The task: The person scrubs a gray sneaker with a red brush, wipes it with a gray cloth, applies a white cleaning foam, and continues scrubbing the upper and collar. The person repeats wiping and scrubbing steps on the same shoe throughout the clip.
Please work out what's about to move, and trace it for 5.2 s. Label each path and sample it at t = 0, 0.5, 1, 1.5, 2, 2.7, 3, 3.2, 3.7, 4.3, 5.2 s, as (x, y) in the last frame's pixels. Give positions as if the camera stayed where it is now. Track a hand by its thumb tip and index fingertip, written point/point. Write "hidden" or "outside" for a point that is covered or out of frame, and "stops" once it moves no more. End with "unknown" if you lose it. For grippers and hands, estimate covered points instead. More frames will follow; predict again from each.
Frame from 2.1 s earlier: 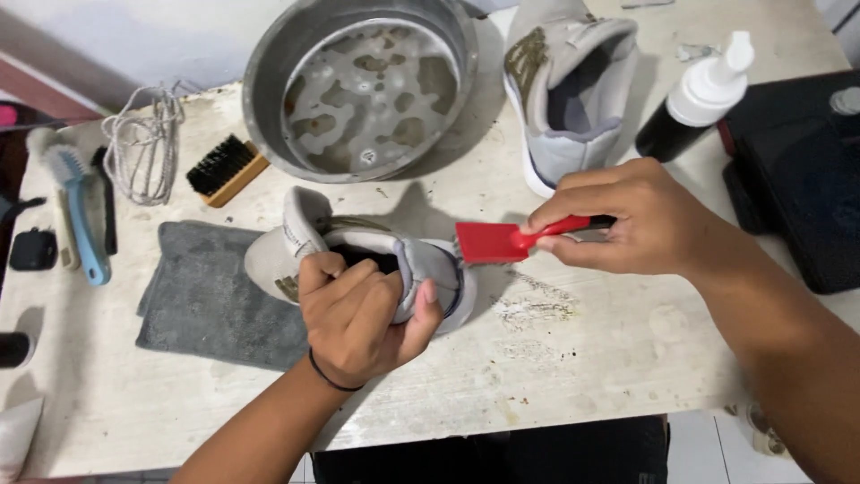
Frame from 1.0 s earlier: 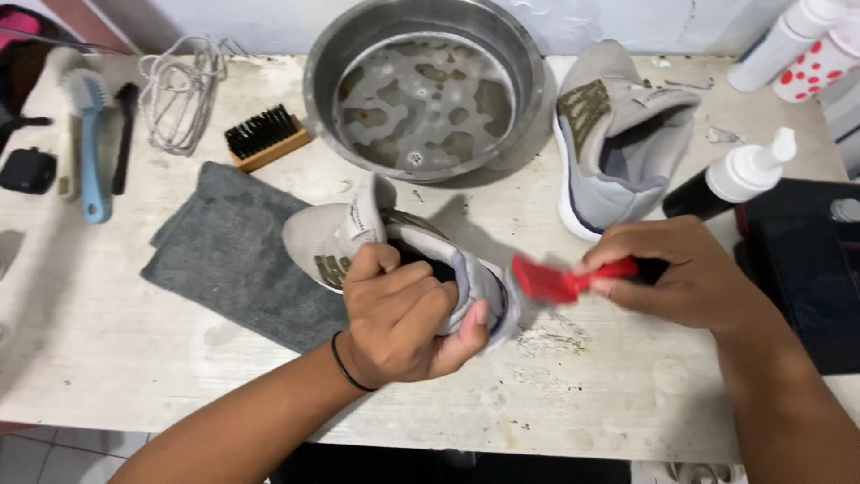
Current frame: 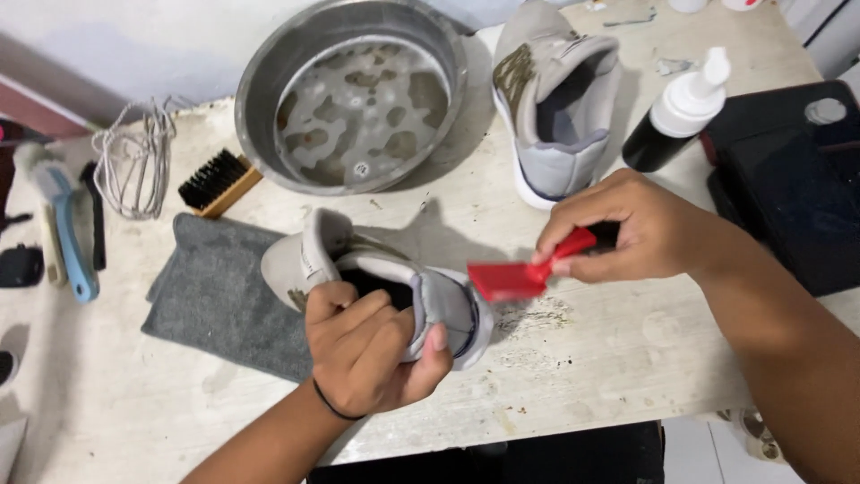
gray sneaker with olive side straps: (379, 285) (348, 291) (348, 299) (352, 305) (365, 295) (381, 289) (382, 286) (383, 285) (359, 271) (286, 254) (274, 257)
red scrub brush with black grip: (542, 269) (555, 267) (566, 279) (563, 278) (562, 264) (547, 280) (544, 266) (550, 277) (550, 240) (503, 251) (491, 243)
left hand: (434, 324)/(403, 345) (437, 327)/(409, 340) (432, 337)/(406, 349) (416, 338)/(391, 358) (416, 328)/(390, 351) (427, 328)/(403, 343) (429, 329)/(404, 343) (434, 322)/(406, 343) (430, 289)/(404, 314) (374, 211)/(355, 257) (368, 189)/(357, 207)
right hand: (549, 272)/(533, 265) (556, 269)/(549, 260) (560, 274)/(559, 268) (562, 274)/(551, 265) (566, 270)/(553, 259) (554, 276)/(535, 271) (566, 278)/(545, 273) (568, 287)/(546, 278) (571, 258)/(550, 255) (521, 270)/(508, 251) (487, 259)/(492, 257)

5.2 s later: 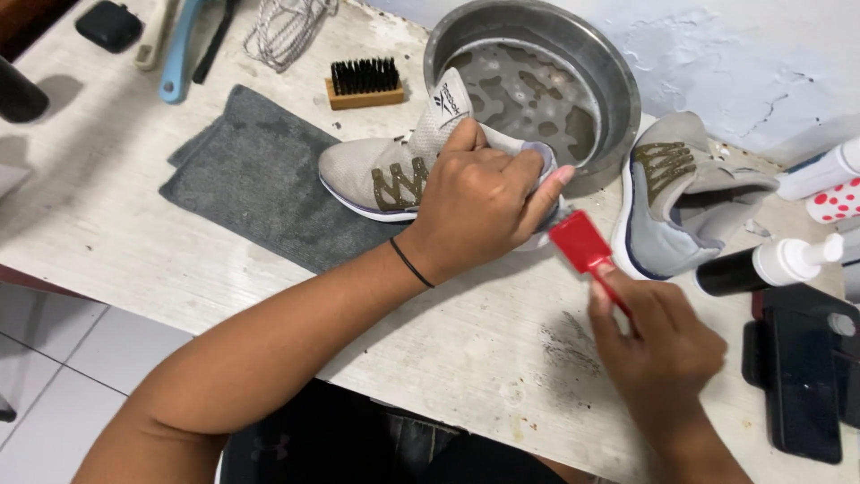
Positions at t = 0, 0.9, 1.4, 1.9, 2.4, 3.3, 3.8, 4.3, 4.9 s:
gray sneaker with olive side straps: (433, 175) (435, 170) (443, 176) (477, 191) (517, 222) (539, 261) (537, 269) (542, 271) (553, 267)
red scrub brush with black grip: (603, 273) (577, 283) (597, 294) (622, 290) (627, 304) (628, 334) (639, 349) (639, 367) (628, 315)
left hand: (570, 172)/(532, 180) (563, 173)/(528, 180) (543, 165)/(517, 185) (534, 174)/(497, 215) (558, 260)/(502, 281) (575, 329)/(528, 325) (581, 339)/(532, 335) (581, 344)/(537, 336) (568, 322)/(520, 313)
right hand: (590, 283)/(596, 284) (567, 287)/(577, 286) (593, 297)/(600, 294) (607, 306)/(612, 303) (631, 321)/(634, 305) (639, 343)/(625, 328) (646, 356)/(629, 343) (650, 367)/(631, 362) (638, 335)/(628, 331)

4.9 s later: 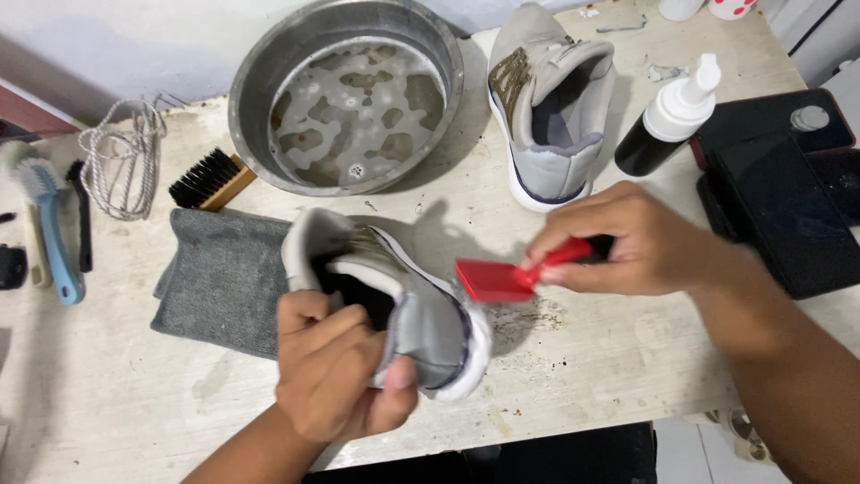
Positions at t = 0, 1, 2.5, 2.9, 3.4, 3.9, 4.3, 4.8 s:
gray sneaker with olive side straps: (384, 301) (342, 286) (354, 291) (366, 289) (384, 294) (401, 305) (401, 304) (409, 308)
red scrub brush with black grip: (532, 272) (498, 255) (544, 292) (541, 286) (544, 290) (546, 294) (537, 289) (536, 290)
left hand: (404, 362)/(388, 357) (315, 343)/(312, 354) (390, 336)/(380, 337) (411, 337)/(392, 342) (426, 360)/(403, 357) (443, 383)/(417, 372) (417, 388)/(395, 382) (422, 398)/(405, 384)
right hand: (552, 287)/(541, 288) (505, 267)/(491, 251) (551, 298)/(531, 291) (555, 288)/(532, 284) (553, 294)/(530, 296) (554, 296)/(531, 300) stops

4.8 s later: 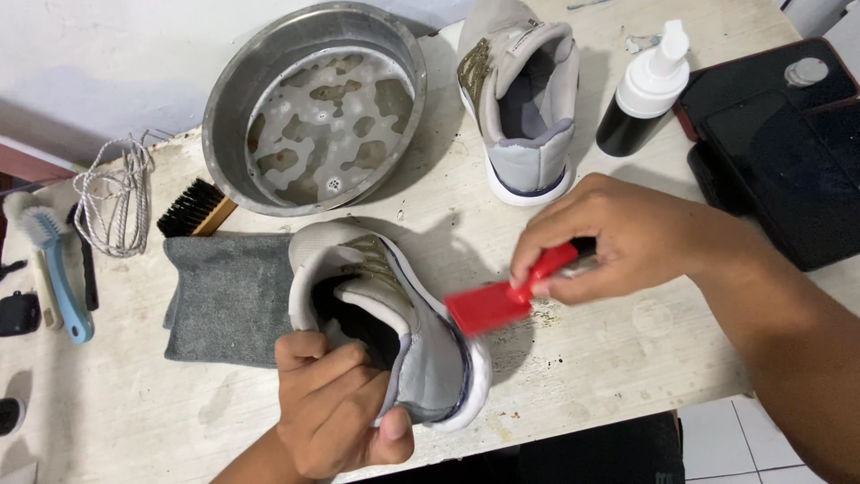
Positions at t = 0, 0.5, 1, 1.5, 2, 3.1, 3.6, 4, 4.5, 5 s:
gray sneaker with olive side straps: (387, 320) (380, 326) (384, 328) (369, 327) (303, 308) outside (191, 481) outside (204, 458) (145, 424)
red scrub brush with black grip: (524, 286) (530, 288) (537, 292) (522, 278) (466, 257) (489, 233) stops
gray microfiber cloth: (238, 300) (238, 300) (238, 300) (238, 300) (238, 300) (296, 306) (309, 347) (273, 366) (247, 394) (262, 327)
left hand: (401, 412)/(392, 397) (404, 412)/(394, 391) (416, 411)/(402, 395) (373, 412)/(375, 386) (238, 398)/(274, 351) outside outside outside (232, 475)/(256, 471) (141, 362)/(198, 393)
right hand: (537, 296)/(515, 295) (542, 299)/(518, 299) (551, 303)/(528, 303) (547, 297)/(528, 296) (481, 265)/(466, 259) (376, 265)/(399, 218) (374, 296)/(358, 224) (357, 353)/(322, 342) (364, 386)/(327, 365) (373, 452)/(322, 376)

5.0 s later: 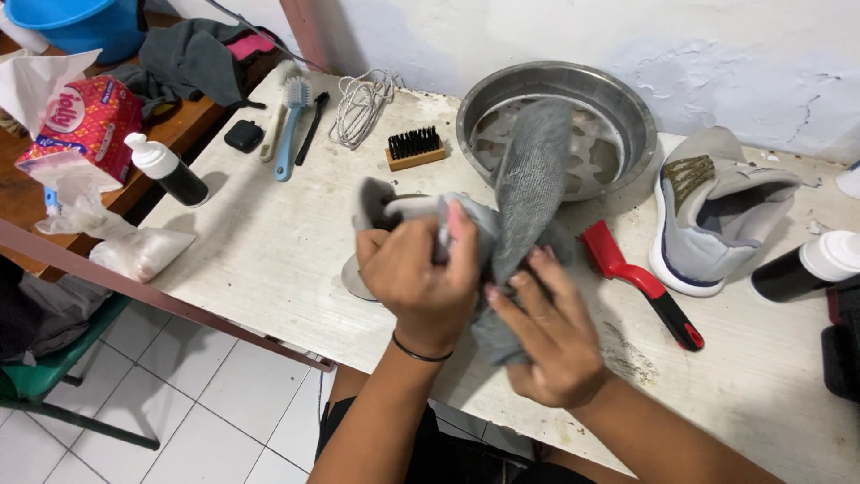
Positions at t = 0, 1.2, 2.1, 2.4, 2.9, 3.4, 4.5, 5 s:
gray sneaker with olive side straps: (417, 239) (425, 226) (473, 278) (437, 281) (420, 285) (421, 294) (235, 178) (141, 306)
gray microfiber cloth: (524, 229) (530, 271) (589, 258) (532, 259) (494, 258) (484, 262) (428, 352) (438, 356)
left hand: (449, 202)/(451, 243) (468, 241)/(440, 202) (539, 328)/(520, 294) (518, 360)/(505, 328) (498, 358)/(496, 344) (497, 376)/(497, 360) (253, 173)/(215, 113) (160, 321)/(135, 289)
right hand: (509, 361)/(497, 292) (585, 286)/(546, 239) (553, 305)/(570, 252) (538, 279)/(530, 233) (496, 283)/(489, 234) (486, 298)/(465, 268) (489, 302)/(475, 219) (437, 371)/(469, 320)

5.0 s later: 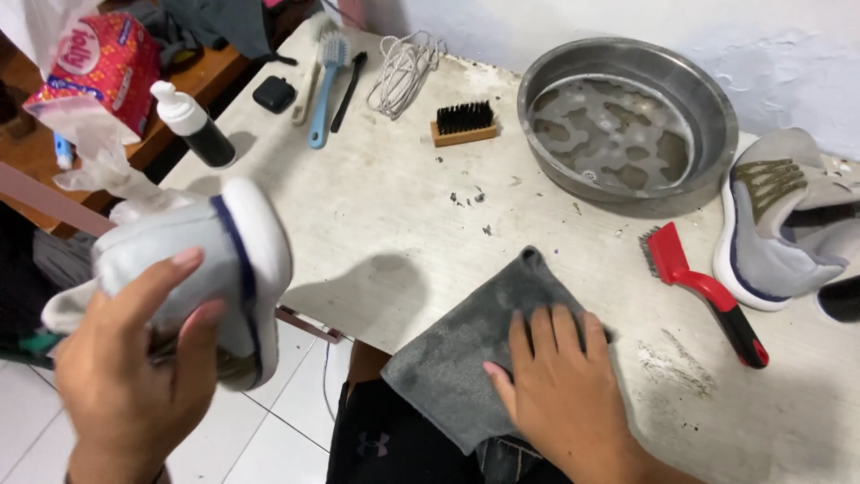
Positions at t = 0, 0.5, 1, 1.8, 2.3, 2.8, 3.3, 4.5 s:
gray sneaker with olive side straps: (188, 282) (157, 267) (513, 294) (504, 253) (559, 267) (521, 292) (502, 273) (499, 298)
gray microfiber cloth: (490, 352) (405, 289) (423, 294) stops
black foam bottle with white pump: (841, 297) (841, 297) (841, 297) (786, 305) (605, 305) (607, 299) (640, 295) (592, 315)
left hand: (207, 299)/(184, 263) (165, 306)/(83, 242) (577, 227)/(588, 200) (536, 201)/(554, 175) (516, 152)/(538, 136) (505, 254)/(514, 259) (532, 199)/(589, 178) (529, 211)/(543, 223)
right hand: (483, 365)/(521, 315) (348, 320)/(359, 262) (826, 299)/(811, 300) outside/(718, 286) (576, 307)/(607, 264) (581, 319)/(602, 256) (610, 298)/(664, 246) (573, 302)/(592, 271)

